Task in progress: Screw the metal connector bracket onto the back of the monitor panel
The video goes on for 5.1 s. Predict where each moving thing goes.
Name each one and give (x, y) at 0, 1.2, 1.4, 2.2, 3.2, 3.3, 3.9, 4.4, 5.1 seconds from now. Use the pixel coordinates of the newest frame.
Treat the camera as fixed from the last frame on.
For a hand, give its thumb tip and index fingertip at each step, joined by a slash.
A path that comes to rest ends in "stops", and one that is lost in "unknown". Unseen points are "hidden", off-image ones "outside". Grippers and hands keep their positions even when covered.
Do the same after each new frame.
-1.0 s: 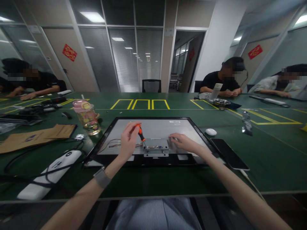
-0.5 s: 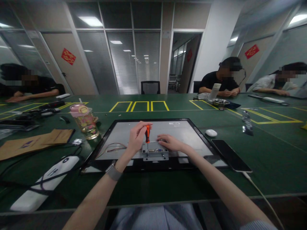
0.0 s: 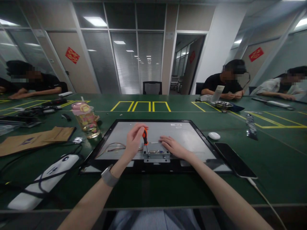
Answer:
right hand: (162, 143)/(158, 142) (165, 152)/(160, 143) (164, 151)/(160, 143) (164, 149)/(160, 143) (163, 148)/(159, 143) (162, 147)/(159, 143) (162, 146)/(159, 143) (165, 154)/(159, 143) (169, 157)/(161, 143)

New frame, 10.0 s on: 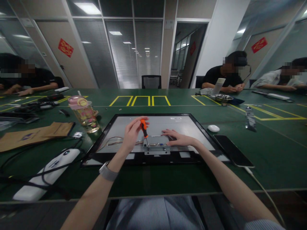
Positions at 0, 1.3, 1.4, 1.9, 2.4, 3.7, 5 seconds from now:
left hand: (140, 121)/(146, 119) (142, 122)/(145, 121) (140, 121)/(145, 119) (141, 121)/(146, 121) (142, 122)/(147, 122) (143, 122)/(145, 121) (147, 125)/(147, 121)

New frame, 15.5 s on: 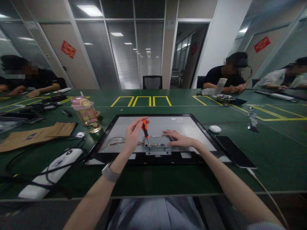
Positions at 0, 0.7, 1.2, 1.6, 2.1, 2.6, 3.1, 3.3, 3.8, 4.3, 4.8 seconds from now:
left hand: (142, 122)/(146, 119) (143, 123)/(147, 120) (146, 124)/(147, 123) (144, 123)/(147, 123) (146, 124)/(147, 123) (143, 123)/(149, 120) (145, 124)/(150, 120) (149, 126)/(149, 124) (148, 125)/(147, 122) (142, 123)/(148, 119) (147, 124)/(148, 122)

